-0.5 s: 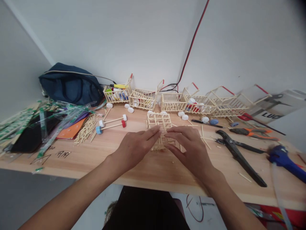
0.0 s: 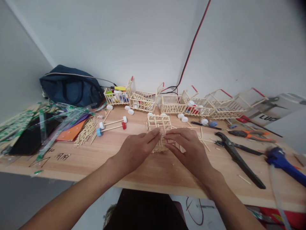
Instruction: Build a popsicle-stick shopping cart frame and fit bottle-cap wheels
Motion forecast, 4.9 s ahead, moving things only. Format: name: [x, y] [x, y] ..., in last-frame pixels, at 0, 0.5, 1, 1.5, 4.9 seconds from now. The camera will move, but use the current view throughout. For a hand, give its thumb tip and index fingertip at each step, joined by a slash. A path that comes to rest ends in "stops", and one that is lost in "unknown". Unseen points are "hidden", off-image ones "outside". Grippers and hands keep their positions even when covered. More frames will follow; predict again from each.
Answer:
left hand: [151, 141]/[160, 135] [150, 142]/[160, 135] [148, 142]/[159, 135] [149, 142]/[159, 135] [142, 139]/[157, 135]
right hand: [168, 143]/[166, 138] [164, 123]/[157, 124] [161, 122]/[159, 125] [160, 122]/[162, 126] [239, 117]/[234, 118]

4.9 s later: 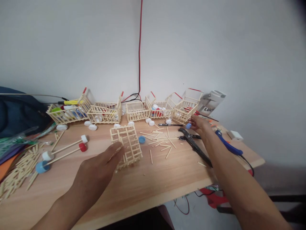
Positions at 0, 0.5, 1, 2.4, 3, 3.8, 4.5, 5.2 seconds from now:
stick shopping cart with blue wheels: [185, 111] [186, 110] hidden [193, 110] [187, 113] stops
left hand: [104, 162]/[123, 150] [104, 161]/[122, 151] [104, 161]/[121, 150] [102, 161]/[120, 150] [101, 161]/[120, 149] [104, 159]/[120, 149] [105, 159]/[120, 149] [105, 159]/[129, 146]

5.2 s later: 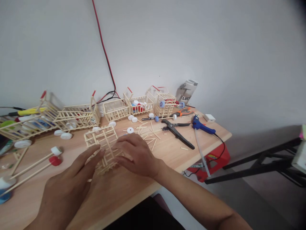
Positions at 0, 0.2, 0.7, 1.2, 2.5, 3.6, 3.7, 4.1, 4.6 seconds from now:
wooden stick basket frame without wheels: [104, 149] [103, 148] [101, 148] [96, 153] [98, 155] [98, 152] stops
axle with red and blue bottle caps: [31, 176] [31, 176] [31, 176] [31, 176] [31, 176] [29, 184] [36, 194] [45, 202] [59, 202]
short wooden stick: hidden hidden hidden hidden [105, 148] [124, 134] [125, 136] [122, 161] [115, 161]
left hand: [82, 169]/[105, 149] [83, 168]/[105, 149] [87, 165]/[102, 150] [86, 166]/[98, 153] [87, 167]/[93, 153] [16, 198]/[28, 195] [17, 204]/[32, 197] [31, 209]/[49, 195] [52, 211]/[71, 194]
right hand: [114, 160]/[113, 150] [108, 170]/[110, 156] [110, 168]/[110, 160] [113, 158]/[109, 154] [107, 141]/[112, 147] [122, 133]/[126, 134] [123, 136]/[127, 138] [122, 162]/[124, 165] [116, 159]/[116, 164]

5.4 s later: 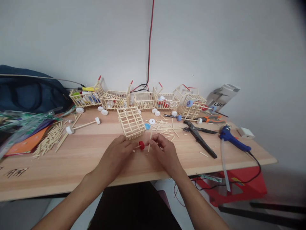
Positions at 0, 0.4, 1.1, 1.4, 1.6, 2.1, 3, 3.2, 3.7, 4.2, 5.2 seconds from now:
axle with red and blue bottle caps: [132, 149] [130, 149] hidden hidden hidden hidden [141, 151] [140, 151] [139, 152] [140, 141] [90, 138]
short wooden stick: [150, 142] [149, 144] [147, 143] [146, 139] [147, 136] [149, 133] [153, 128] [150, 125] [144, 141] [145, 125] [146, 132]
left hand: [133, 148]/[140, 148] [131, 147]/[139, 145] [142, 150]/[144, 153] [142, 150]/[142, 155] [145, 147]/[143, 152] [146, 146]/[145, 149] [142, 151]/[141, 153] [142, 151]/[141, 154] [136, 153]/[136, 153] [136, 143]/[137, 147] [87, 139]/[91, 140]
right hand: [151, 141]/[149, 145] [150, 141]/[148, 144] [147, 143]/[146, 146] [148, 141]/[148, 145] [149, 138]/[149, 142] [148, 136]/[148, 140] [151, 128]/[149, 128] [148, 125]/[146, 126] [148, 143]/[147, 145] [149, 123]/[151, 127] [146, 130]/[148, 133]

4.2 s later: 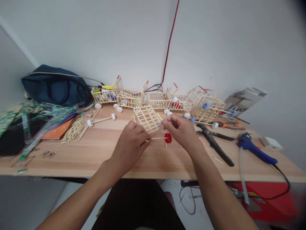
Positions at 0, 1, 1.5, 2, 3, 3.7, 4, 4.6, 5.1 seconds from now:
axle with red and blue bottle caps: [155, 139] [108, 131] [105, 125] [103, 127] stops
short wooden stick: [160, 124] [161, 130] [154, 132] [152, 133] [150, 150] [157, 143] [154, 146] [153, 152] [153, 148]
short wooden stick: hidden hidden hidden hidden [146, 142] [154, 142] [153, 144] [152, 141] [150, 149]
left hand: [151, 140]/[151, 144] [106, 132]/[108, 133] [103, 127]/[102, 128] [102, 121]/[106, 116] [156, 135]/[163, 135] [156, 151]/[152, 151] [151, 148]/[149, 150] [157, 143]/[153, 149] [156, 145]/[155, 149]
right hand: [164, 121]/[165, 126] [161, 128]/[162, 132] [155, 132]/[156, 133] [151, 132]/[152, 135] [149, 148]/[151, 152] [154, 143]/[156, 144] [158, 143]/[160, 146] [153, 151]/[154, 158] [176, 138]/[173, 138]

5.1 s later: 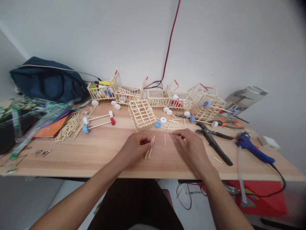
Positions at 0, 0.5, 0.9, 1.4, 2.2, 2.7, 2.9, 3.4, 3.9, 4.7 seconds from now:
short wooden stick: [149, 149] [149, 146] [148, 144] [147, 142] [147, 141] [146, 145] [146, 144] [148, 141] [147, 141] [143, 146]
short wooden stick: [175, 129] [175, 129] [163, 138] [159, 135] [151, 137] [150, 143] [152, 144] [150, 143] [146, 140] [139, 140]
left hand: [155, 144]/[153, 149] [152, 144]/[151, 149] [154, 145]/[150, 147] [144, 149]/[147, 147] [140, 158]/[149, 152] [141, 156]/[151, 147] [142, 157]/[152, 147] [141, 154]/[149, 146] [142, 148]/[146, 148] [134, 141]/[136, 141]
right hand: [175, 137]/[172, 137] [179, 131]/[178, 133] [168, 142]/[169, 144] [164, 139]/[165, 142] [156, 140]/[156, 143] [154, 144]/[155, 149] [154, 144]/[154, 148] [153, 145]/[151, 145] [155, 144]/[152, 145] [152, 148]/[156, 152]

